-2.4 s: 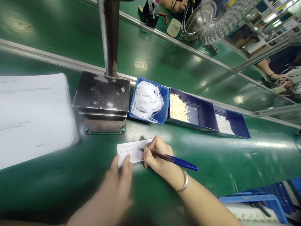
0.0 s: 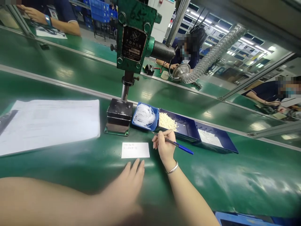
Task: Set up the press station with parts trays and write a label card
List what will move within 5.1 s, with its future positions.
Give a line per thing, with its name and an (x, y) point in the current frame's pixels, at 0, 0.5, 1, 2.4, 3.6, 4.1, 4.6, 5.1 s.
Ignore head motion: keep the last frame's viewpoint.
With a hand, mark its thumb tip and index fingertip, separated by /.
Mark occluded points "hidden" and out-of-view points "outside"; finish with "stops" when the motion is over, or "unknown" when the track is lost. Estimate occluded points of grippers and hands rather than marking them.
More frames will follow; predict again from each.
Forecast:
blue ballpoint pen: (173, 143) (173, 141) (172, 141) (167, 140) (164, 151) (163, 153) (164, 152) (165, 149)
left hand: (146, 208)/(145, 170) (147, 202)/(145, 167) (147, 201)/(145, 166) (143, 210)/(144, 167) stops
right hand: (160, 130)/(163, 136) (159, 130)/(161, 136) (157, 130)/(160, 136) (153, 131)/(157, 136) (149, 145)/(153, 151) (149, 147)/(152, 152) (149, 146)/(152, 151) (153, 144)/(154, 149)

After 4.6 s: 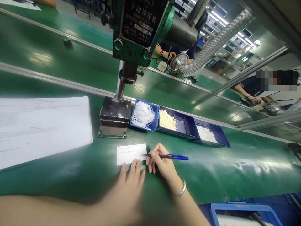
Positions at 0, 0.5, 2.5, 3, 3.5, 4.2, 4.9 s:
blue ballpoint pen: (166, 156) (168, 153) hidden hidden outside outside outside

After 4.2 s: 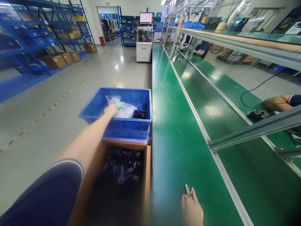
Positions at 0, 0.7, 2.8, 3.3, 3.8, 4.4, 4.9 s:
blue ballpoint pen: (190, 195) (190, 195) (189, 193) (189, 194) (191, 194) (190, 196) (187, 201)
clear plastic bag of white parts: (121, 108) (105, 72) hidden (124, 89) (123, 96) (121, 103) (124, 107)
left hand: (122, 112)/(118, 110) (82, 51)/(95, 53) unknown

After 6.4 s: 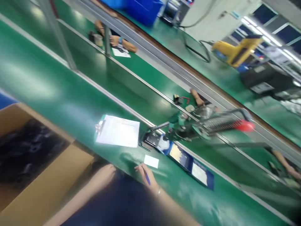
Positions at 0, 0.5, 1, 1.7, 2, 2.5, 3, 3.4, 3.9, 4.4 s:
blue ballpoint pen: (146, 175) (163, 173) (165, 175) (166, 178) (166, 178) (165, 177) stops
left hand: (113, 172)/(116, 173) (146, 166)/(150, 157) (149, 165)/(150, 158) (147, 176)/(151, 168) (146, 176)/(150, 168) (146, 179)/(151, 170) stops
right hand: (139, 165)/(135, 169) (162, 169)/(164, 167) (163, 168)/(162, 167) (160, 168)/(160, 169) (159, 168)/(159, 170) stops

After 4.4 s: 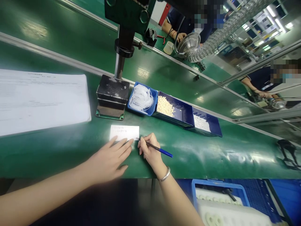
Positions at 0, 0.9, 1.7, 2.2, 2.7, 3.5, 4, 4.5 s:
blue ballpoint pen: (156, 148) (156, 175) outside (157, 182) (146, 168) (128, 145) (137, 138) (139, 137)
small white label card: (125, 133) (125, 133) (125, 133) (125, 133) (125, 133) (155, 127) (160, 127) (160, 127)
left hand: (128, 165)/(132, 149) (140, 171)/(138, 169) (138, 187)/(132, 179) (130, 178)/(131, 165) unknown
right hand: (141, 138)/(145, 143) (144, 147)/(142, 145) (174, 169)/(156, 180) unknown

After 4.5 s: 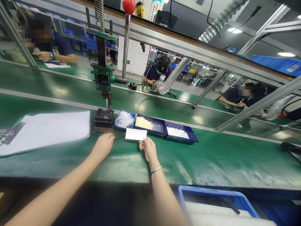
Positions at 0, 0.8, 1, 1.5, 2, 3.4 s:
blue ballpoint pen: (118, 137) (120, 129) (115, 134) stops
small white label card: (136, 134) (136, 134) (134, 136) (133, 137) (126, 144) (108, 142)
left hand: (113, 140)/(115, 139) (118, 145)/(120, 143) (120, 146)/(121, 138) (127, 140)/(126, 141) (119, 148)/(118, 145) (96, 142)/(97, 147)
right hand: (143, 138)/(141, 141) (144, 136)/(141, 140) (143, 137)/(141, 141) (143, 138)/(141, 141) (136, 145)/(137, 135) (130, 143)/(128, 143)

